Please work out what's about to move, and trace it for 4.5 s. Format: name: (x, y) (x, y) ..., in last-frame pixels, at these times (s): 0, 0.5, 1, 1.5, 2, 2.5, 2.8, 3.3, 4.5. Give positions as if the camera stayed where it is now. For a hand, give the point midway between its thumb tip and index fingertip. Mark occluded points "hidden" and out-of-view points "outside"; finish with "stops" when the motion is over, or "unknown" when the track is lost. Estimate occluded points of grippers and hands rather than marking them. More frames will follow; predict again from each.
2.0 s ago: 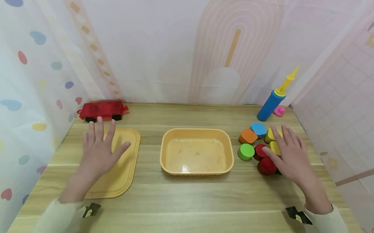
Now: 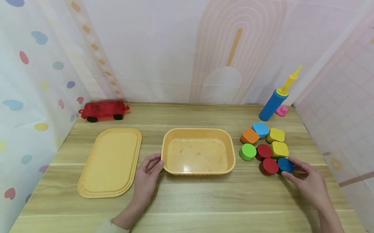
dark blue round block: (285, 166) (287, 166) (293, 159) (257, 147) (223, 144) (206, 144) (197, 142) (189, 142) (180, 144)
right hand: (275, 164) (278, 164) (284, 157) (249, 145) (215, 144) (197, 143) (189, 142) (181, 142) (172, 144)

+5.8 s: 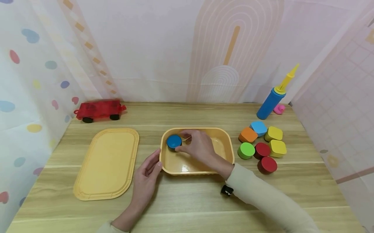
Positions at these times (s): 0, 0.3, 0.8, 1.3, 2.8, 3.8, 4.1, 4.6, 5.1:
red round block: (268, 165) (268, 165) (268, 165) (268, 165) (268, 165) (268, 165) (267, 165) (269, 165) (268, 157)
right hand: (169, 142) (174, 139) (185, 142) (205, 148) (268, 153) (259, 164) (259, 165) (260, 166) (260, 157)

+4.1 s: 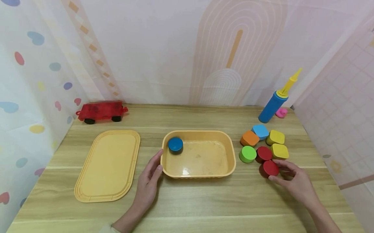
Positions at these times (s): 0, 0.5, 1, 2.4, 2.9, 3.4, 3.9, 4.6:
red round block: (269, 169) (271, 169) (270, 161) (215, 143) (204, 142) (197, 145) (193, 148) (190, 144)
right hand: (260, 168) (261, 169) (262, 160) (208, 142) (196, 142) (189, 146) (184, 148) (184, 145)

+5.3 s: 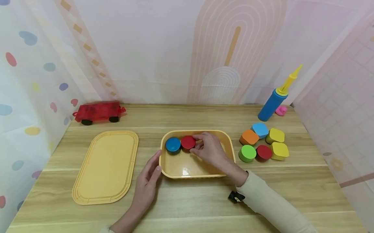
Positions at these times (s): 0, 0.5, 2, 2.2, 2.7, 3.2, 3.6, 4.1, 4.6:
right hand: (183, 144) (185, 143) (233, 145) (242, 147) (258, 149) (257, 153) stops

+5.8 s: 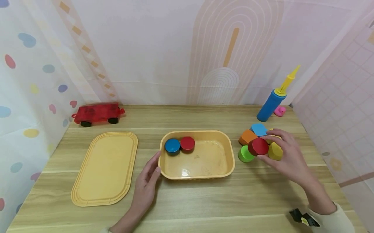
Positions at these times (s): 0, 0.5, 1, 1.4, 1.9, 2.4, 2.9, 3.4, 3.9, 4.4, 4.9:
red round block: (258, 147) (240, 146) (223, 147) (212, 151) (205, 150) (203, 147) stops
right hand: (251, 148) (231, 147) (215, 147) (203, 150) (197, 150) (195, 147) (194, 145) (196, 143) (208, 138) (225, 137) (236, 143)

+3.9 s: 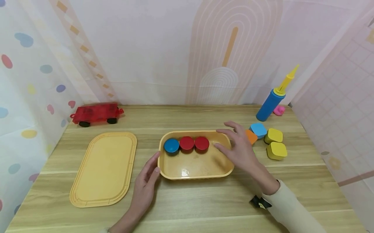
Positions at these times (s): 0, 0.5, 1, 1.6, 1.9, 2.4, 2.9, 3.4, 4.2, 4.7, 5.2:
green round block: (247, 152) (247, 152) (247, 152) (247, 152) (247, 152) (246, 154) (246, 155) (249, 152) (228, 149) (217, 151) (215, 151)
right hand: (207, 138) (224, 137) (235, 143) (241, 150) (240, 152) (239, 154) (238, 154) (241, 152) (222, 149) (210, 150) (209, 150)

